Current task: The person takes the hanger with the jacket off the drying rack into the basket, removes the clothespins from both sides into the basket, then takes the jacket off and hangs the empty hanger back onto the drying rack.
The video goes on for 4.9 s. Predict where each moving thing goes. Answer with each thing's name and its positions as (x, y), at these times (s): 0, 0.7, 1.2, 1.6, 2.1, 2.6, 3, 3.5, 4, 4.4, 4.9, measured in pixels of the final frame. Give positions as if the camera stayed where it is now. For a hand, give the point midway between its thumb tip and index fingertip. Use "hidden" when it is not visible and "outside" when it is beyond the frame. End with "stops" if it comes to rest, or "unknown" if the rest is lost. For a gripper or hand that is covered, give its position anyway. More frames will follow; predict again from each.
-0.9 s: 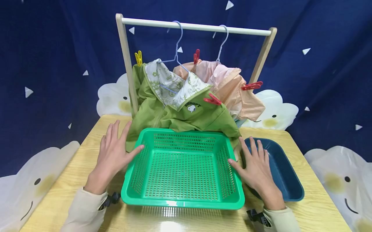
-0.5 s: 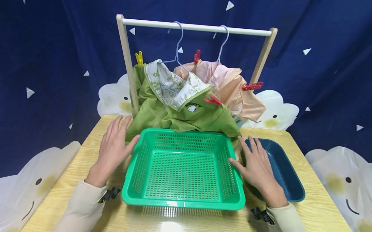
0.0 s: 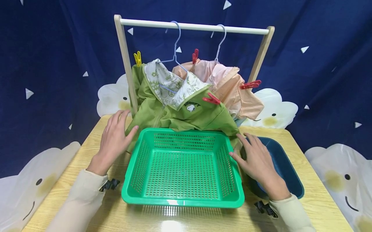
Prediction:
left hand: (135, 119) (135, 104) (131, 91) (131, 84) (136, 84) (134, 87) stops
right hand: (235, 144) (231, 131) (226, 120) (225, 114) (221, 108) (216, 104) (216, 106) (210, 111) (207, 109) (209, 108) (210, 107)

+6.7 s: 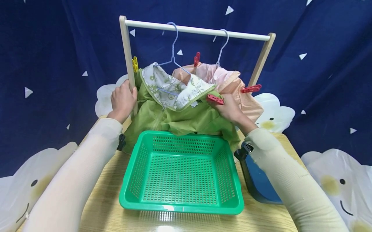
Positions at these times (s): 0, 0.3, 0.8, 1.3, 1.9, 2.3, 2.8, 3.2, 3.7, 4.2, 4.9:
red clothespin: (216, 99) (213, 101) (209, 99) (211, 98) (215, 99) (215, 100) (220, 97) (219, 99) (226, 94) (225, 96) (218, 91)
right hand: (212, 103) (209, 102) (207, 102) (206, 101) (212, 104) (210, 105) (213, 97) (214, 97) (219, 96) (220, 100) (217, 93)

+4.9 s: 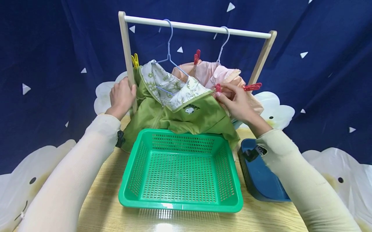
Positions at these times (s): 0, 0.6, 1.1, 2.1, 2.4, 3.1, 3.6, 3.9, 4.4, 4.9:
green hooded jacket: (178, 108) (178, 108) (178, 108) (178, 109) (179, 109) (179, 108) (180, 108) (181, 108) (183, 107) (186, 106)
light blue wire hanger: (169, 58) (169, 58) (169, 58) (169, 58) (169, 58) (168, 58) (170, 58) (172, 57) (178, 52) (184, 52)
red clothespin: (218, 90) (220, 93) (218, 94) (216, 98) (217, 97) (216, 95) (221, 95) (225, 95) (232, 94) (241, 95)
yellow clothespin: (135, 61) (135, 61) (135, 61) (135, 61) (135, 61) (135, 61) (135, 60) (136, 59) (137, 54) (139, 52)
right hand: (218, 91) (221, 93) (218, 97) (204, 106) (210, 108) (204, 103) (206, 101) (208, 100) (214, 99) (223, 98)

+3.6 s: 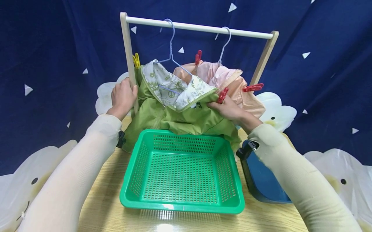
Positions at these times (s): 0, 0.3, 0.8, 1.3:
light blue wire hanger: (171, 58) (173, 57) (179, 53) (186, 53)
red clothespin: (223, 95) (226, 96) (234, 94) (243, 96)
yellow clothespin: (137, 61) (137, 60) (138, 55) (140, 53)
right hand: (207, 101) (210, 101) (216, 100) (224, 99)

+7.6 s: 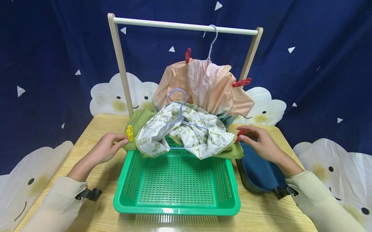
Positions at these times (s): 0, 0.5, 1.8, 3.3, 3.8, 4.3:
red clothespin: (239, 135) (241, 136) (243, 136) (253, 131) (249, 135) (248, 145)
right hand: (239, 132) (241, 133) (247, 132) (257, 128) (253, 134) (252, 144)

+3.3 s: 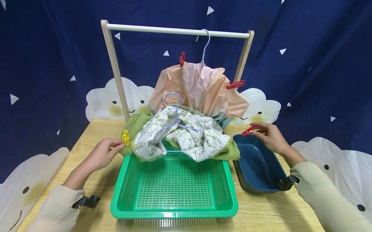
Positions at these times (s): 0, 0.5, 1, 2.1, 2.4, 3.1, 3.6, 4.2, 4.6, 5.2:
red clothespin: (248, 131) (245, 136) (244, 145) (243, 151) (243, 152) (243, 152) (243, 152) hidden hidden hidden
right hand: (252, 129) (249, 134) (248, 144) (247, 150) (248, 145) (246, 135) (230, 133) (217, 137) stops

